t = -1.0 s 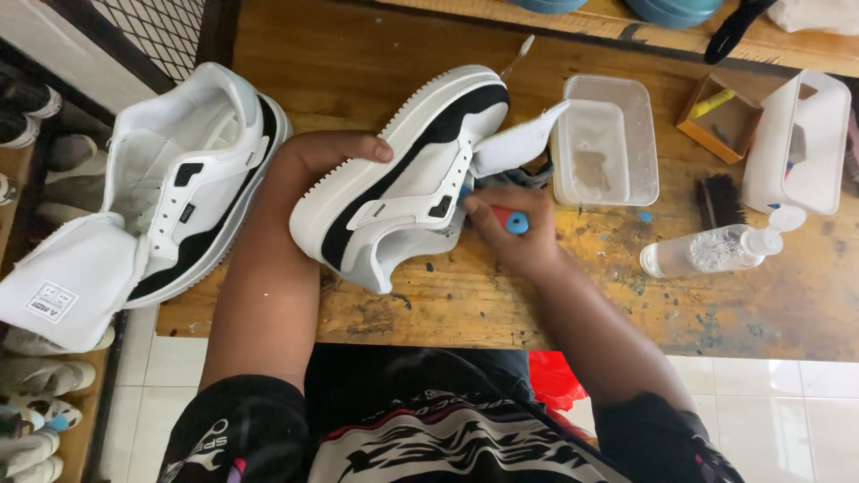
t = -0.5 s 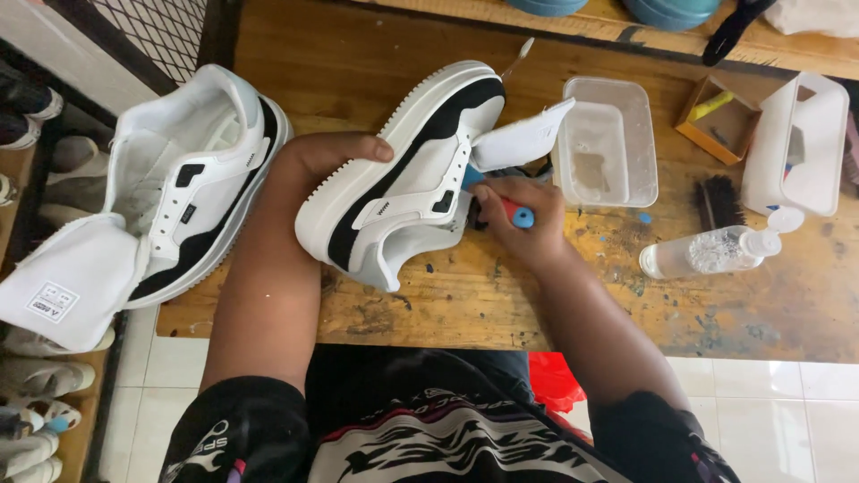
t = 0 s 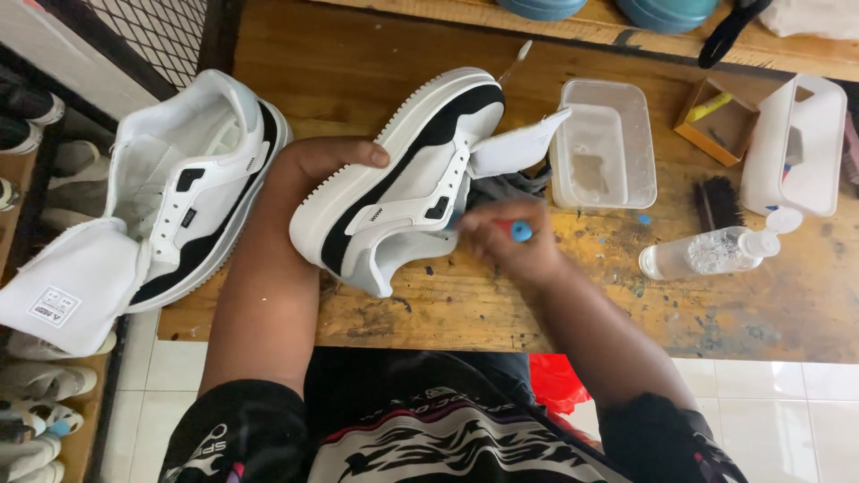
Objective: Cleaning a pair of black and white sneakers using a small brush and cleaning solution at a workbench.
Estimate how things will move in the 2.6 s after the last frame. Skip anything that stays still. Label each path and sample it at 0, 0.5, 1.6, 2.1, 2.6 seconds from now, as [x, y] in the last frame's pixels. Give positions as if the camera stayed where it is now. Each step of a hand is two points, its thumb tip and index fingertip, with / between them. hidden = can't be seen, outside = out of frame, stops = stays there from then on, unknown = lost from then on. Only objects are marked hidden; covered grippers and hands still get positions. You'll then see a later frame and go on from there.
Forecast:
small red and blue brush: [494, 227] [483, 244] [481, 250] [501, 208] [495, 223]
right hand: [465, 226]/[460, 227] [454, 245]/[454, 249] [446, 250]/[444, 242] [477, 203]/[469, 202] [472, 227]/[465, 216]

